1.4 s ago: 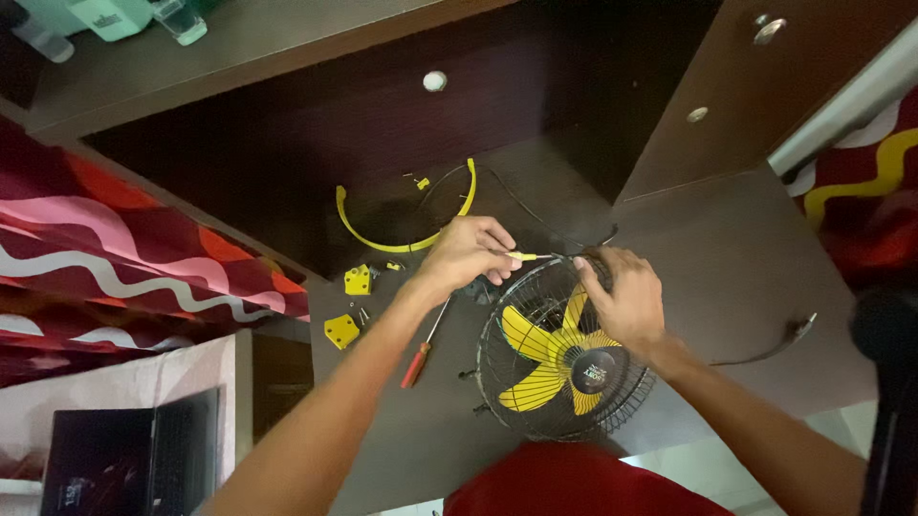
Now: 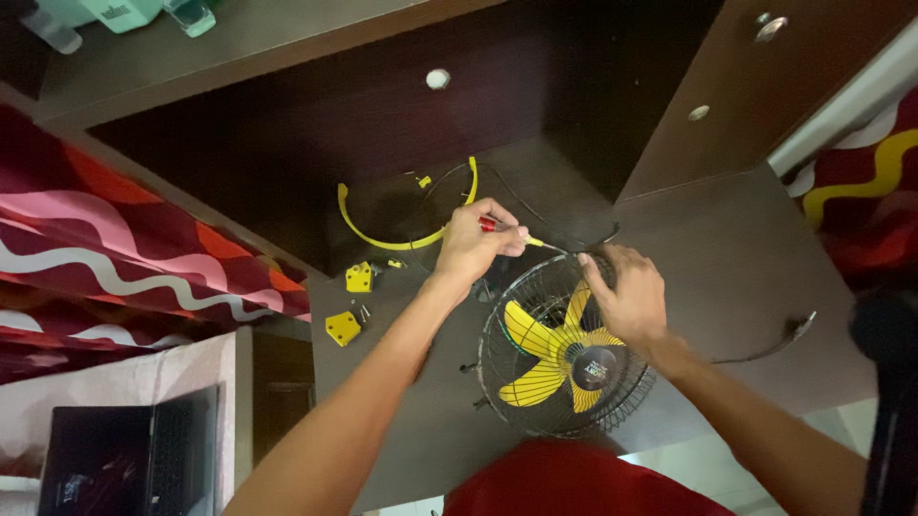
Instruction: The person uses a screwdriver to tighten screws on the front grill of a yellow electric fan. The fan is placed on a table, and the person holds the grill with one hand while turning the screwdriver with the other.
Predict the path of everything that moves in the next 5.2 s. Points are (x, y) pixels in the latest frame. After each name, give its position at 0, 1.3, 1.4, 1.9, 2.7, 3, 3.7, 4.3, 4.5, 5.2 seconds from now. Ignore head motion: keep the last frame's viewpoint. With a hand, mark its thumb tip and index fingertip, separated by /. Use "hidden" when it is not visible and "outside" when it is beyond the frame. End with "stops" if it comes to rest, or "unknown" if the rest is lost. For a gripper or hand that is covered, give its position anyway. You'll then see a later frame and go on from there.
left hand: (524, 230)/(515, 227) (528, 226)/(520, 220) (529, 226)/(522, 221) (524, 226)/(521, 224) (524, 225)/(524, 220) (523, 228)/(521, 224) (529, 222)/(526, 216) (525, 226)/(522, 220) (525, 226)/(523, 220) (530, 218)/(529, 207)

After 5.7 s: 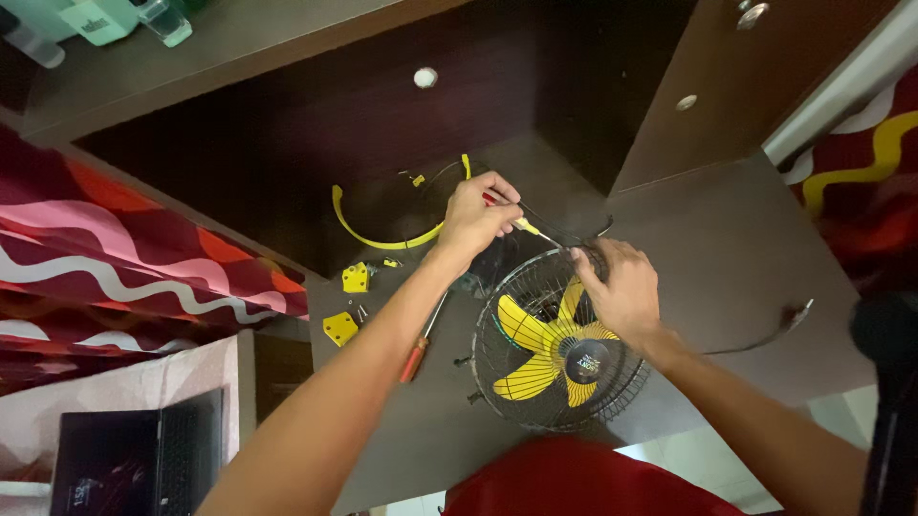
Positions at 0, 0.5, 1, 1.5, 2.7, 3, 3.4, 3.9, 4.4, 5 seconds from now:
left hand: (517, 210)/(515, 201) (519, 208)/(517, 197) (514, 210)/(512, 203) (515, 229)/(506, 242) (530, 213)/(512, 216) (532, 209)/(515, 213) (528, 213)/(511, 218) (522, 228)/(506, 241) (530, 221)/(517, 217) (530, 222)/(522, 208)

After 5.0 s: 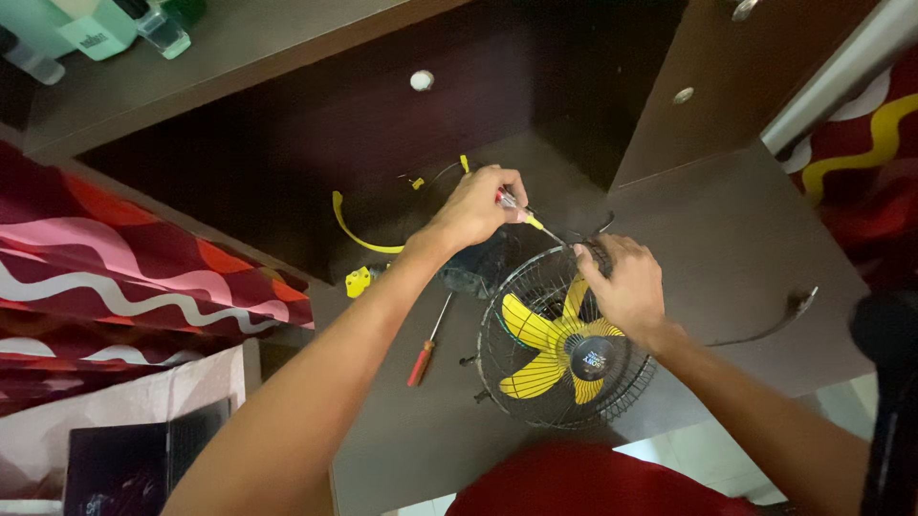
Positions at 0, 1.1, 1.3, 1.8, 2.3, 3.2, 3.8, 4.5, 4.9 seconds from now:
small yellow screwdriver with red cap: (528, 215) (529, 214) (529, 212) (529, 221) (529, 256) (527, 258) (521, 225) (526, 218) (526, 218)
left hand: (523, 220)/(516, 207) (530, 207)/(522, 182) (533, 205)/(527, 185) (531, 214)/(519, 206) (529, 257)/(515, 256) (524, 263)/(516, 264) (520, 236)/(516, 226) (523, 229)/(530, 216) (522, 230)/(529, 218)

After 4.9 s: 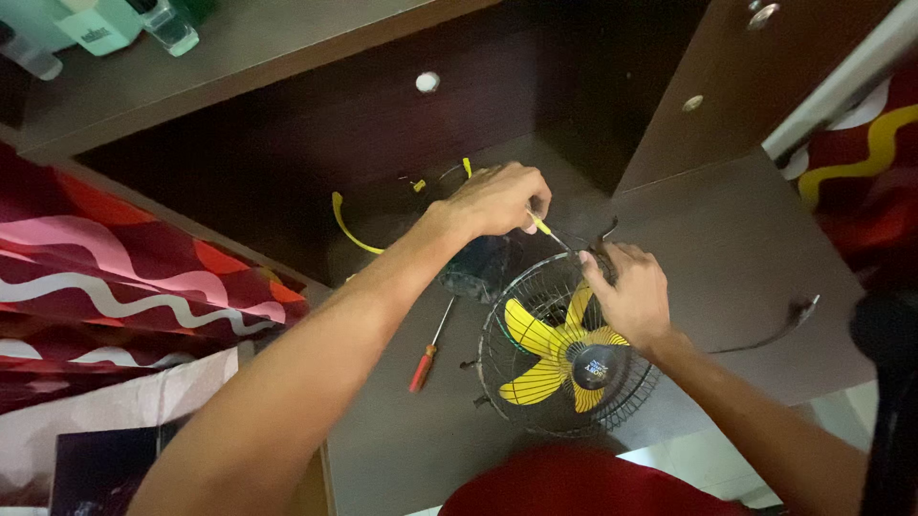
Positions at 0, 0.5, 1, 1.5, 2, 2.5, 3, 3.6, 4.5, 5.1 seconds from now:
left hand: (532, 231)/(538, 220) (532, 228)/(539, 216) (534, 238)/(528, 235) (532, 237)/(530, 225) (535, 227)/(541, 214) (536, 225)/(544, 211) (539, 246)/(533, 237) (542, 233)/(537, 216) (540, 241)/(527, 232) (544, 234)/(536, 220)

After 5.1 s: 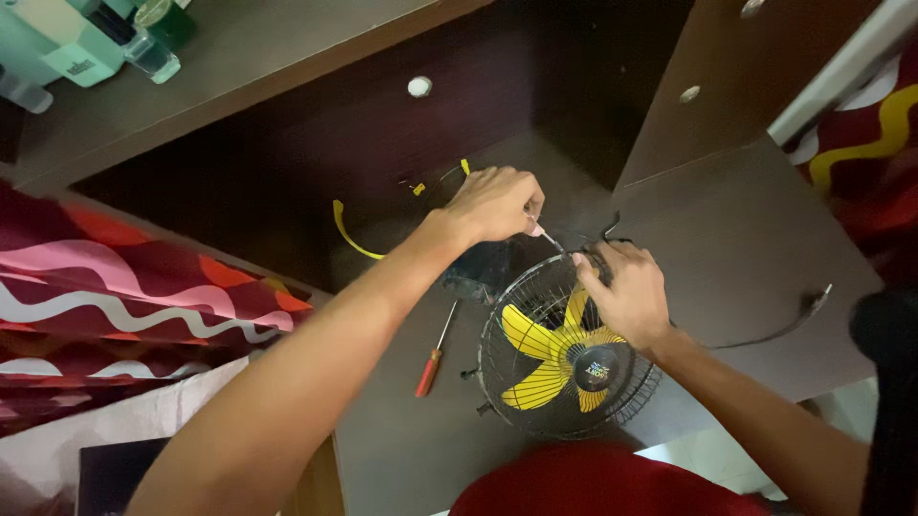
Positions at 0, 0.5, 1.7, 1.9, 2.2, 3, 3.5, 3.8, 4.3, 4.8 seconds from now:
small yellow screwdriver with red cap: (538, 226) (542, 222) (554, 201) (554, 201) (555, 203) (508, 210) (515, 274) (493, 290) (447, 354) (438, 402)
electric fan with yellow blades and black wire grill: (568, 345) (570, 344) (573, 341) (574, 341) (574, 340) (568, 340) (565, 342) (568, 343) (550, 344) (533, 344)
left hand: (537, 234)/(529, 220) (538, 226)/(536, 216) (552, 217)/(555, 208) (552, 217)/(548, 206) (551, 216)/(549, 205) (518, 220)/(502, 225) (562, 304)/(520, 266) (544, 313)/(492, 287) (493, 348)/(462, 347) (479, 404)/(440, 380)
right hand: (578, 263)/(595, 261) (579, 259)/(596, 259) (579, 256)/(596, 252) (581, 258)/(595, 255) (580, 258)/(595, 255) (577, 259)/(596, 249) (601, 271)/(622, 243) (665, 320)/(656, 321) (616, 301)/(631, 291) (570, 288)/(574, 268)

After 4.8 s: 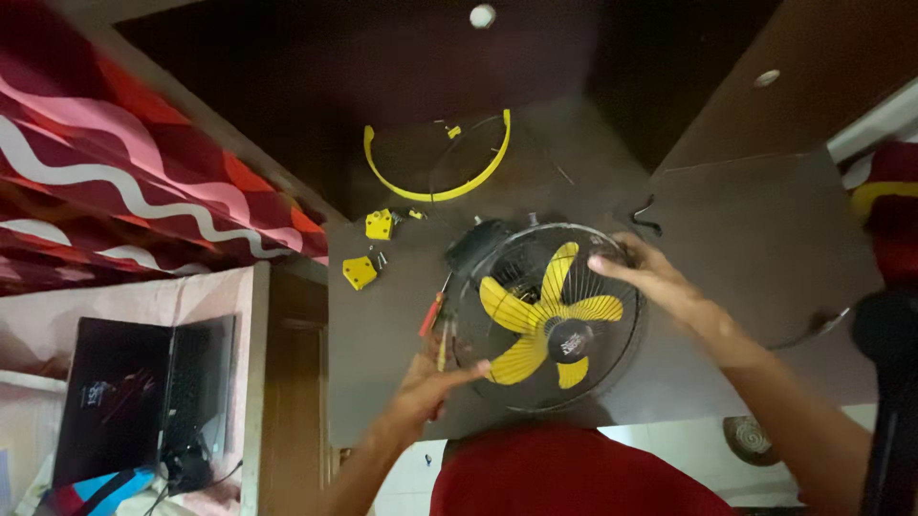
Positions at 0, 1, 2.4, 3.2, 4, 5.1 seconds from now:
small yellow screwdriver with red cap: (442, 358) (481, 263) (498, 259) (499, 259) stops
electric fan with yellow blades and black wire grill: (546, 318) (550, 358) (568, 340) stops
left hand: (485, 366)/(445, 338) (480, 275)/(485, 252) (504, 271)/(508, 257) (506, 271)/(511, 256) (509, 272)/(513, 258) (515, 270)/(518, 257)
right hand: (595, 269)/(597, 252) (557, 248)/(578, 285) (576, 243)/(587, 257) (582, 241)/(591, 257) (585, 244)/(596, 258) (588, 242)/(599, 263)

